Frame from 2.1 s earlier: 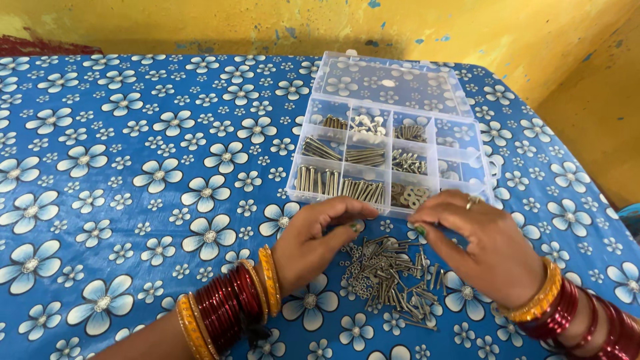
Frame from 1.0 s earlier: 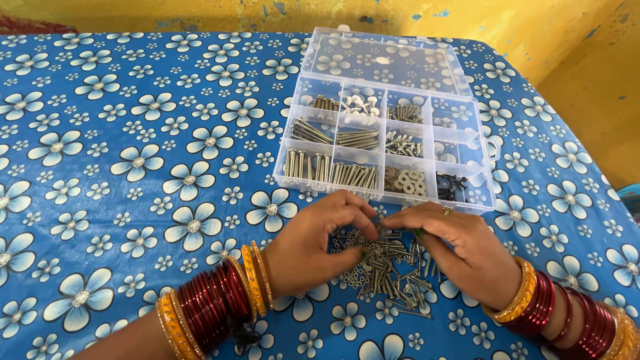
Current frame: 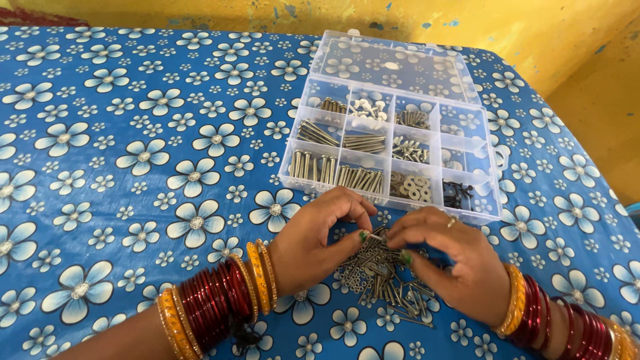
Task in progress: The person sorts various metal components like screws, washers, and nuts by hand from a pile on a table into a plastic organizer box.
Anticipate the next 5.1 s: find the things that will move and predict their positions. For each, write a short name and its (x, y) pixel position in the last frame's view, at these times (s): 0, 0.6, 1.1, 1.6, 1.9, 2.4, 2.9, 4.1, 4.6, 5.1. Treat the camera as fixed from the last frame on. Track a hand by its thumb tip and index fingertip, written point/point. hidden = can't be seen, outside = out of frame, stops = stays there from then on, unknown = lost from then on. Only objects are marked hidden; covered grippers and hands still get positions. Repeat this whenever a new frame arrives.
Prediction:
short silver screw: hidden hidden hidden hidden hidden (384, 276) (385, 262) (382, 251) (436, 184) hidden
left hand: (360, 241)/(363, 231) (362, 240)/(366, 232) (360, 237)/(365, 231) (360, 233)/(365, 228) (364, 234)/(367, 228) (367, 231)/(368, 230) (359, 245)/(378, 224) (372, 258)/(384, 236) (364, 244)/(375, 242) (365, 246)/(383, 241)
right hand: (415, 260)/(396, 245) (411, 277)/(397, 274) (382, 300)/(382, 280) (393, 301)/(374, 266) (397, 286)/(377, 266) (392, 286)/(393, 273) (403, 267)/(391, 255) (401, 256)/(393, 241) (456, 191)/(445, 179) (435, 102)/(428, 89)

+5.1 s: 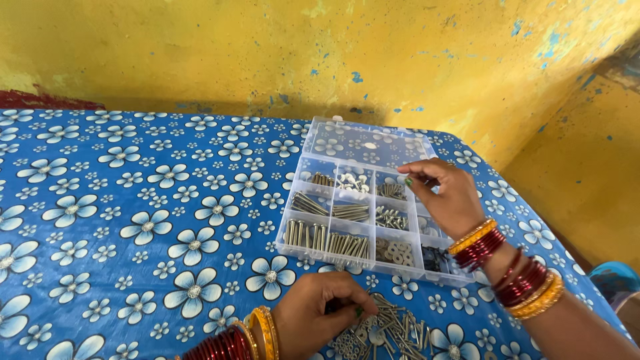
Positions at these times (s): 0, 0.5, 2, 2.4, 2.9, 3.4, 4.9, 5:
silver screw: hidden (359, 281) (360, 243) hidden hidden hidden hidden hidden
short silver screw: hidden hidden hidden (348, 277) (400, 182) (393, 182) hidden hidden
left hand: (356, 318)/(372, 312) (356, 295)/(350, 266) (351, 291)/(352, 253) (350, 289)/(341, 250) (362, 316)/(362, 305) (359, 318)/(361, 308) (342, 317)/(358, 310) (344, 316)/(358, 310)
right hand: (409, 182)/(402, 171) (373, 276)/(364, 267) (368, 231)/(360, 232) (350, 278)/(354, 270) (409, 178)/(408, 175) (399, 178)/(399, 174) (409, 340)/(392, 332) (401, 349)/(391, 336)

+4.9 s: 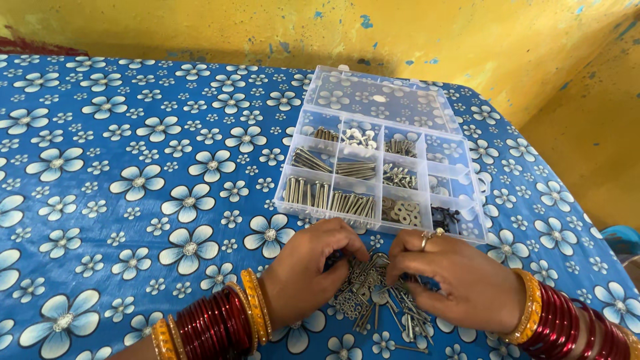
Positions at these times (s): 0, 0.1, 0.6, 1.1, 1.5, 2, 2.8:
left hand: (344, 267)/(361, 260) (346, 266)/(361, 261) (338, 253)/(350, 253) (366, 287)/(360, 281) (367, 292)/(363, 283) (361, 266)/(365, 263) (358, 266)/(365, 263)
right hand: (412, 290)/(395, 281) (404, 298)/(394, 286) (385, 317)/(383, 304) (388, 291)/(389, 279) (385, 289)/(388, 278) (405, 279)/(400, 272) (397, 297)/(395, 290)

